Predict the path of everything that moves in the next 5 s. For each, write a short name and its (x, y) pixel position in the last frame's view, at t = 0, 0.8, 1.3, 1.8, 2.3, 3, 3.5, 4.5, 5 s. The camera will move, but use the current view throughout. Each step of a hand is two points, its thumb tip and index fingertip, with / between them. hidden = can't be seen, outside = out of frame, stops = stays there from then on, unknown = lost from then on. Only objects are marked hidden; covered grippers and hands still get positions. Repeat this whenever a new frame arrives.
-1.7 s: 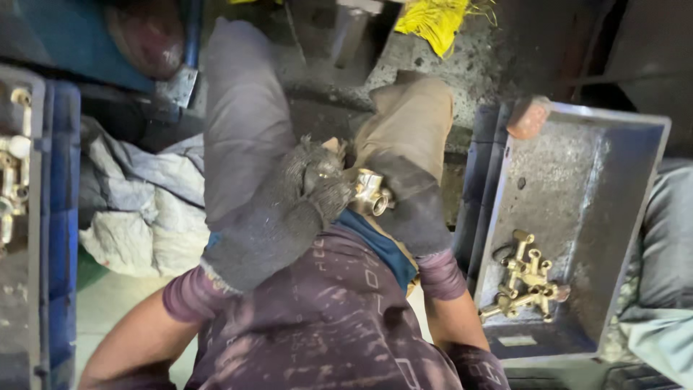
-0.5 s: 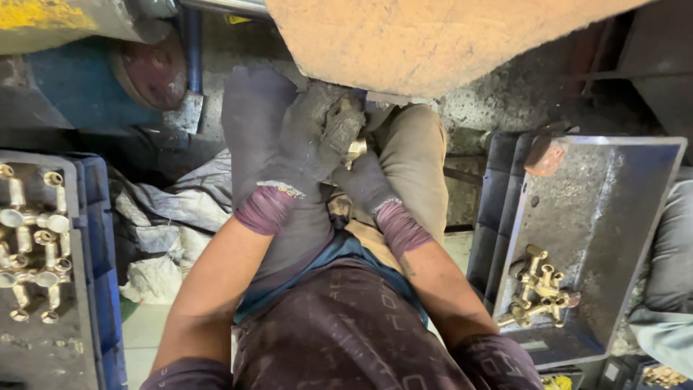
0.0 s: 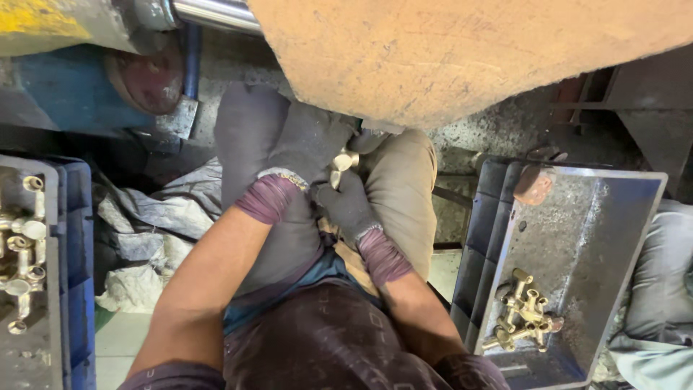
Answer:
brass faucet body: (343, 163) (330, 146) (327, 142) (332, 169) (367, 271) (372, 181) (356, 170) (352, 162) (347, 150)
left hand: (350, 118)/(346, 97) (326, 102)/(330, 86) (317, 104)/(320, 103) (308, 116)/(316, 116) (337, 289)/(346, 257) (366, 201)/(369, 169) (363, 194)/(364, 186) (357, 186)/(357, 188) (333, 186)/(338, 182)
right hand: (317, 190)/(314, 180) (331, 185)/(319, 174) (330, 166)/(316, 175) (325, 212)/(336, 224) (421, 253)/(417, 237) (416, 174)/(425, 146) (381, 148)/(388, 134) (361, 147)/(363, 135) (353, 119)/(354, 108)

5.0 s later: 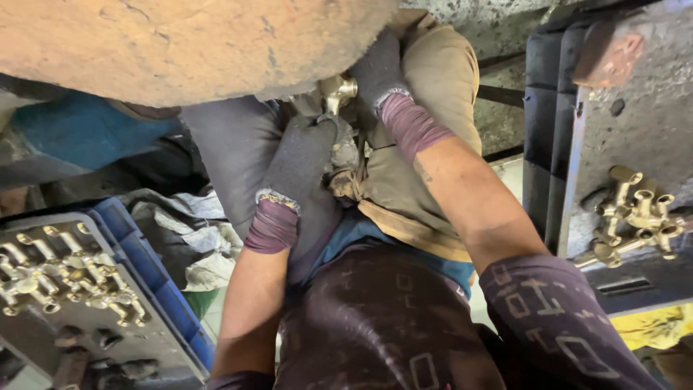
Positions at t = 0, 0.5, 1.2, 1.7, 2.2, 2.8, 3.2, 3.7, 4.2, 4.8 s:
brass faucet body: (342, 91) (373, 212) (339, 317) (341, 280) (356, 245) (338, 131) (327, 126) (344, 122) (337, 117) (349, 219)
left hand: (326, 140)/(331, 134) (345, 249)/(358, 228) (314, 307)/(352, 266) (285, 238)/(309, 228) (305, 179)/(334, 198) (293, 106)/(328, 103) (312, 132)/(317, 130) (301, 135)/(318, 136) (303, 144)/(321, 148) (306, 268)/(306, 238)
right hand: (345, 50)/(345, 35) (412, 186)/(418, 163) (348, 389)/(367, 333) (342, 349)/(355, 310) (384, 300)/(390, 263) (360, 154)/(361, 126) (357, 121)/(355, 88) (387, 93)/(392, 76) (363, 82)/(368, 56) (385, 171)/(368, 164)

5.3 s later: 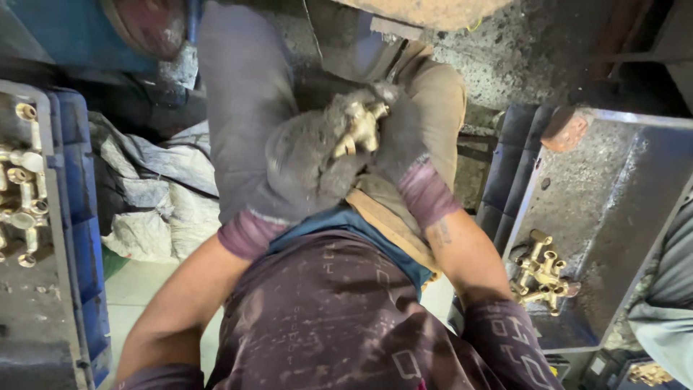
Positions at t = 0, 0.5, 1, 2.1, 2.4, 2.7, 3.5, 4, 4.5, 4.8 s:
brass faucet body: (363, 124) (360, 98) (359, 90) (337, 73) (362, 175) (376, 203) (359, 103) (356, 100) (354, 98) (354, 93)
left hand: (357, 158)/(349, 122) (360, 101)/(356, 77) (347, 44)/(344, 32) (322, 7)/(322, 7) (324, 152)/(320, 120) (349, 233)/(339, 189) (348, 99)/(336, 72) (325, 62)/(321, 51) (307, 95)/(302, 53) (294, 88)/(295, 54)
right hand: (383, 89)/(362, 100) (371, 78)/(349, 78) (371, 87)/(341, 85) (350, 102)/(335, 106) (386, 179)/(390, 166) (366, 192)/(401, 163) (374, 79)/(349, 79) (382, 88)/(359, 97) (399, 90)/(379, 94) (407, 85)/(382, 89)

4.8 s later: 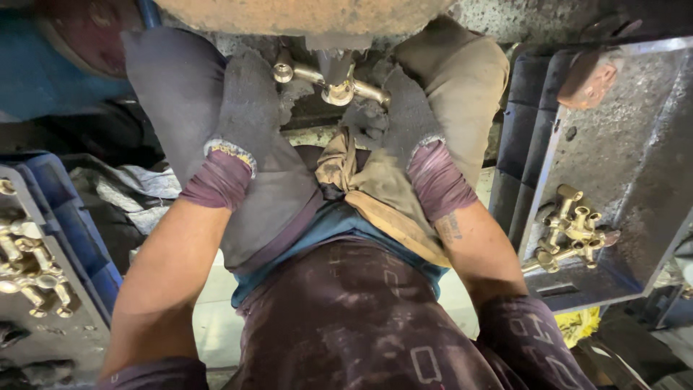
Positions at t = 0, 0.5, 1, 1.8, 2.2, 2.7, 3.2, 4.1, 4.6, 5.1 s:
brass faucet body: (338, 87) (361, 141) (398, 274) (361, 122) (353, 101) (344, 101) (341, 96) (401, 277) (354, 213) (331, 131)
left hand: (274, 93)/(266, 55) (292, 133)/(303, 114) (378, 361)/(372, 323) (305, 111)/(299, 88) (275, 69)/(269, 38) (294, 118)/(290, 74) (309, 112)/(285, 61) (401, 389)/(410, 349) (306, 187)/(314, 192) (318, 104)/(339, 99)
right hand: (395, 67)/(368, 76) (403, 120)/(390, 121) (420, 201)/(398, 184) (407, 126)/(411, 108) (391, 112)/(385, 87) (375, 75)/(360, 80) (369, 87)/(355, 96) (394, 219)/(374, 207) (410, 227)/(409, 209) (348, 185)/(369, 146)

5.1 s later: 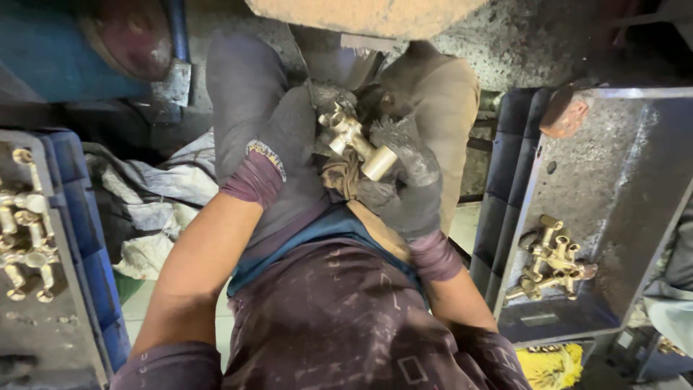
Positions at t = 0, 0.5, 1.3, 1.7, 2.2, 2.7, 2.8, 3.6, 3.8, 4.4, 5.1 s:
brass faucet body: (345, 128) (339, 102) (342, 95) (340, 93) (349, 113) (349, 112) (348, 110) (359, 149) (371, 210) (371, 272) (399, 285)
left hand: (334, 107)/(353, 104) (318, 100)/(330, 84) (301, 119)/(303, 80) (309, 99)/(314, 92) (300, 124)/(296, 87) (302, 137)/(310, 123) (299, 136)/(309, 124) (316, 150)/(322, 156) (328, 209)/(332, 190) (334, 279)/(331, 232) (332, 312)/(355, 285)
right hand: (360, 175)/(382, 139) (369, 124)/(387, 96) (391, 115)/(406, 91) (373, 104)/(392, 77) (406, 110)/(406, 94) (384, 110)/(408, 86) (383, 113)/(408, 89) (389, 130)/(412, 107) (404, 202)/(428, 194) (441, 297)/(420, 268) (443, 290)/(431, 262)

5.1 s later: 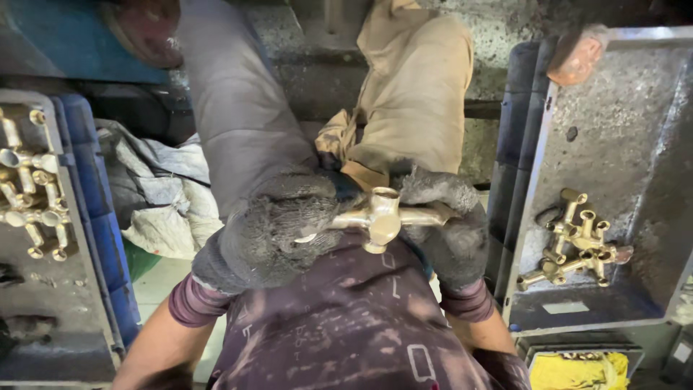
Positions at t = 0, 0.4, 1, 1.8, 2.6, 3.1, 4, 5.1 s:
brass faucet body: (382, 219) (397, 183) (343, 99) (329, 37) (338, 38) (330, 49) (341, 160) (530, 136)
reddish-brown polishing compound block: (576, 56) (576, 56) (576, 56) (356, 65) (451, 28) (588, 28) (571, 60) hidden
left hand: (310, 249)/(333, 216) (323, 172)/(335, 124) (285, 82)/(288, 73) (286, 10)/(297, 7) (294, 16)/(298, 23) (296, 46)/(296, 25) (287, 125)/(312, 148) (392, 191)/(401, 177)
right hand: (430, 222)/(419, 197) (440, 193)/(440, 179) (591, 48)/(601, 49) (333, 91)/(350, 39) (418, 28)/outside (582, 10)/(599, 30) (390, 165)/(371, 151) (611, 198)/(568, 138)

